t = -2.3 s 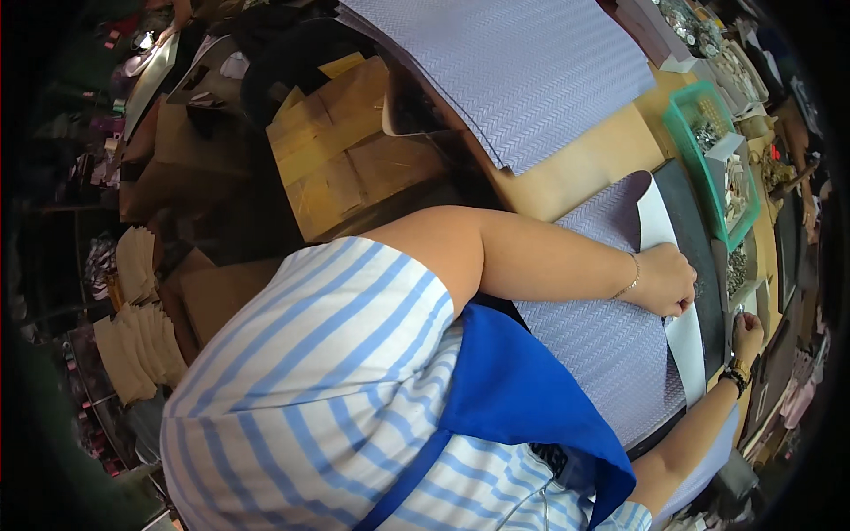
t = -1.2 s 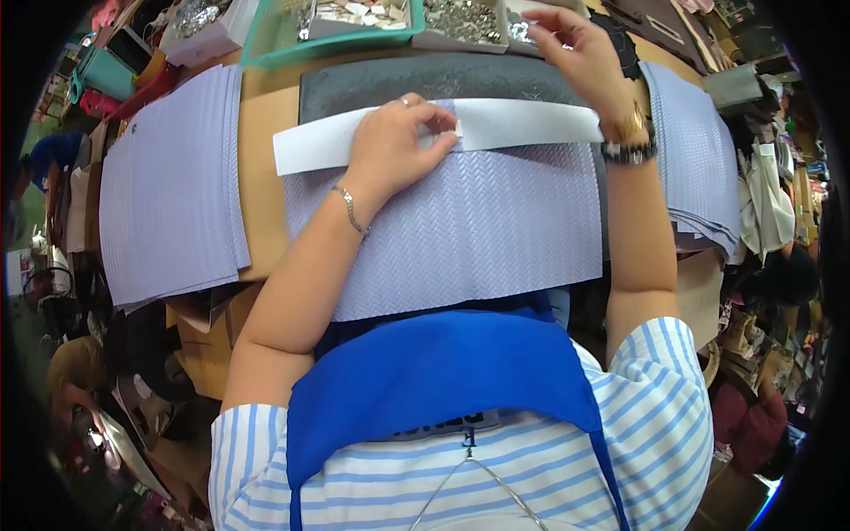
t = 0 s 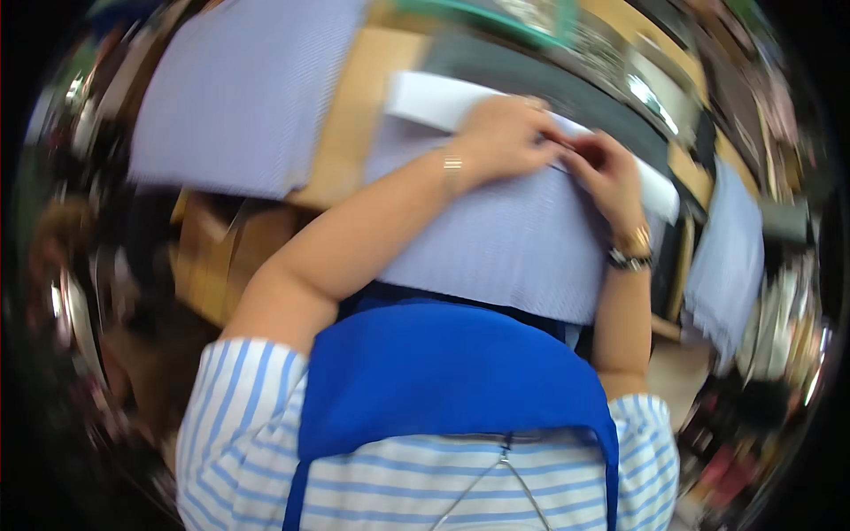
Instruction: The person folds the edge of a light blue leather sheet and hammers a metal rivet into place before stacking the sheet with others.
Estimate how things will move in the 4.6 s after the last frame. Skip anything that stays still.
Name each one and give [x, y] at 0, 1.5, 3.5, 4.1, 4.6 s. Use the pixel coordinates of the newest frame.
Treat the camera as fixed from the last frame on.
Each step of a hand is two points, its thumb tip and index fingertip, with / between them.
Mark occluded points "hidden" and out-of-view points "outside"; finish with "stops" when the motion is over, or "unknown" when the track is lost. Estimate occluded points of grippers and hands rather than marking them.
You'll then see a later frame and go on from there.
light blue woven leather sheet: [505, 212] [505, 228] [475, 166] [223, 108] [228, 107]
stack of light blue leather sheets: [239, 93] [239, 93] [239, 93] [234, 114] [244, 112]
wooden-handled hammer: [681, 259] [613, 208] [671, 258] [671, 258] hidden
left hand: [550, 148]/[555, 140] [542, 149]/[542, 143] [342, 174]/[334, 158] [143, 109]/[129, 112] [148, 103]/[154, 122]
right hand: [561, 153]/[566, 145] [598, 244]/[630, 197] [616, 249]/[637, 213] [282, 117]/[316, 75] [249, 57]/[274, 68]

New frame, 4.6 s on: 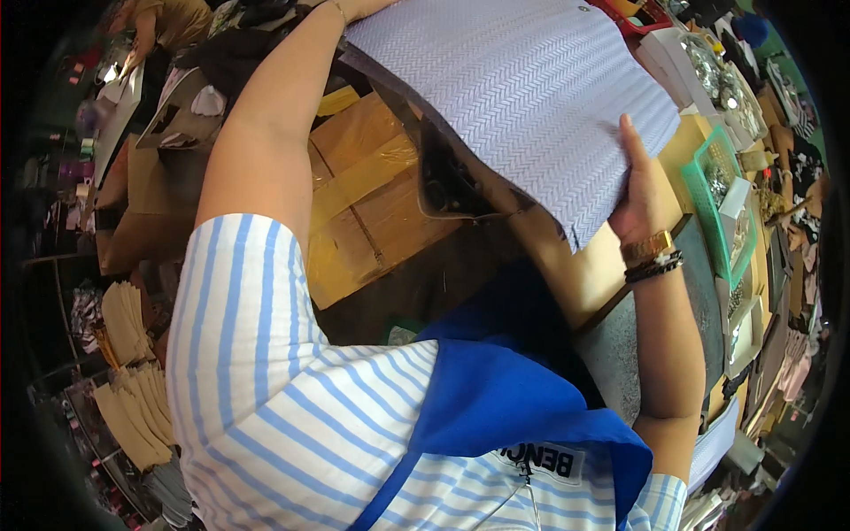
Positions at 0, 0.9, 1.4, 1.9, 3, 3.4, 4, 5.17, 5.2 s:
light blue woven leather sheet: [518, 93] [539, 139] [505, 131] [493, 173] [411, 288] [265, 245] [325, 221] [321, 233] [321, 233]
stack of light blue leather sheets: [511, 104] [534, 145] [500, 132] [490, 175] [419, 284] [268, 243] [326, 220] [321, 233] [321, 233]
left hand: outside/[392, 8] [458, 34]/[432, 30] [370, 80]/[386, 88] [353, 99]/[371, 101] [312, 224]/[287, 209] [281, 234]/[287, 222] [252, 235]/[260, 226] [218, 147]/[213, 132] [215, 145]/[209, 130]
right hand: [624, 114]/[598, 121] [637, 192]/[615, 179] [639, 157]/[631, 145] [654, 223]/[629, 206] [517, 120]/[528, 81] [296, 143]/[319, 104] [328, 116]/[345, 69] [684, 339]/[689, 323] [686, 341]/[690, 326]

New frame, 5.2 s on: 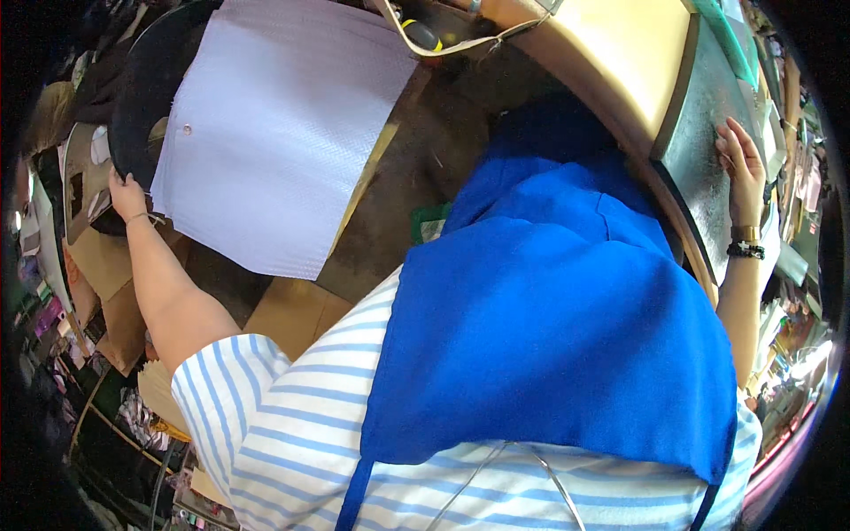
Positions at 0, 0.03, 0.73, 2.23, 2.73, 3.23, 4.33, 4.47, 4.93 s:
light blue woven leather sheet: [757, 256] [757, 256] [757, 256] [757, 256] [757, 256] [757, 256] [681, 153] [674, 147] [645, 129]
left hand: [129, 171]/[116, 163] [124, 173]/[111, 165] [120, 169]/[107, 162] [426, 148]/[397, 102] [363, 120]/[301, 122] [704, 201]/[711, 146] [693, 95]/[673, 62] [684, 96]/[677, 54] [768, 107]/[769, 99]
right hand: [729, 131]/[725, 116] [730, 134]/[726, 118] [732, 140]/[728, 125] [759, 292]/[754, 268] [779, 435]/[780, 431] [766, 359]/[777, 347] [718, 205]/[725, 180] [725, 202]/[734, 183] [726, 161]/[734, 148]

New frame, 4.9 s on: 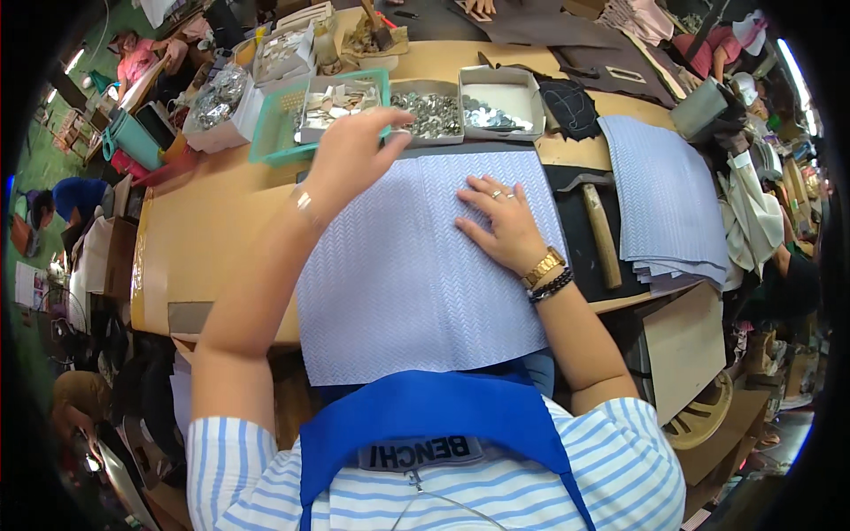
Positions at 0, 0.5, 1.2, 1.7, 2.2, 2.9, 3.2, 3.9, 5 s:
small metal snap rivet: hidden hidden hidden [433, 169] [438, 183] [456, 149] [443, 162] [442, 179] [428, 168]
left hand: [402, 136]/[403, 121] [428, 124]/[426, 123] [428, 119]/[426, 116] [430, 175]/[428, 169] [429, 181]/[429, 177] [430, 129]/[436, 117] [439, 169]/[443, 158] [437, 178]/[440, 175] [410, 161]/[409, 149]
right hand: [461, 223]/[463, 196] [466, 225]/[465, 205] [467, 218]/[468, 199] [441, 191]/[433, 163] [436, 191]/[431, 171] [458, 155]/[457, 146] [448, 167]/[447, 155] [445, 184]/[443, 171] [433, 176]/[432, 167]

